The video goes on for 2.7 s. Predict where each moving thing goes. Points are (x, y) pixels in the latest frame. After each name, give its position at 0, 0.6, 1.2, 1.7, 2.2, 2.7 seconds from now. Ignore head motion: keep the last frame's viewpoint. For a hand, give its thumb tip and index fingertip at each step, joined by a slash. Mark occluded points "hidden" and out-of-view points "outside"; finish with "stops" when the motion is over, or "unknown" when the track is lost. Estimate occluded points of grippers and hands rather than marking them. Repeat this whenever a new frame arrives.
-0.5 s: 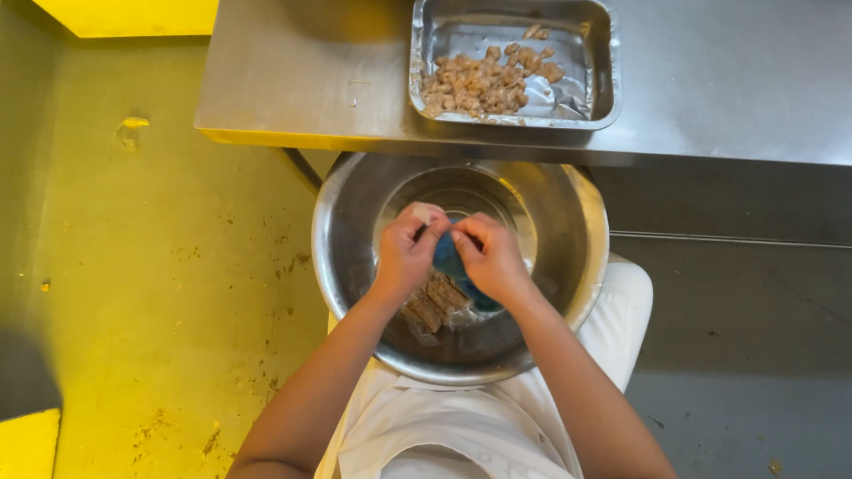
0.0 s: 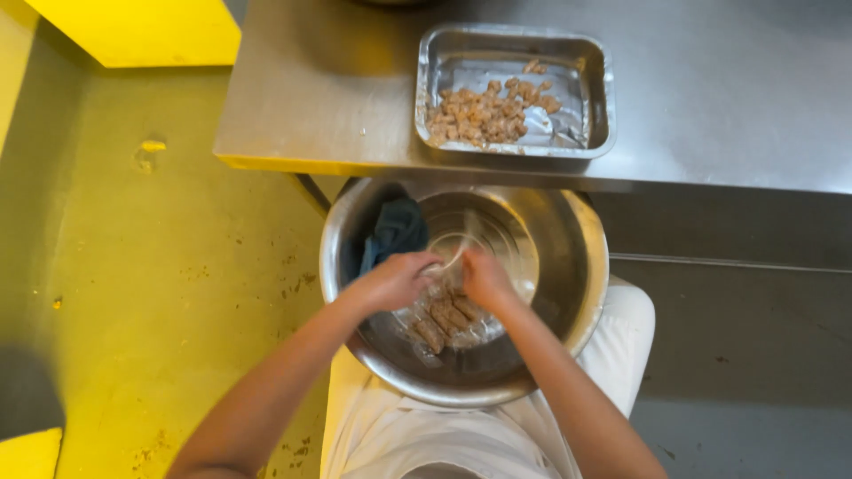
partly stuffed sausage casing: (454, 261) (492, 258) (481, 297) (487, 316) (617, 282) (503, 252)
left hand: (434, 274)/(441, 255) (485, 271)/(485, 269) (442, 214)/(453, 238) (484, 311)/(495, 282) (512, 163)/(502, 162) (497, 274)/(492, 237)
right hand: (461, 266)/(456, 256) (490, 266)/(480, 265) (489, 307)/(478, 310) (483, 296)/(478, 311) (624, 308)/(607, 317) (513, 271)/(516, 273)

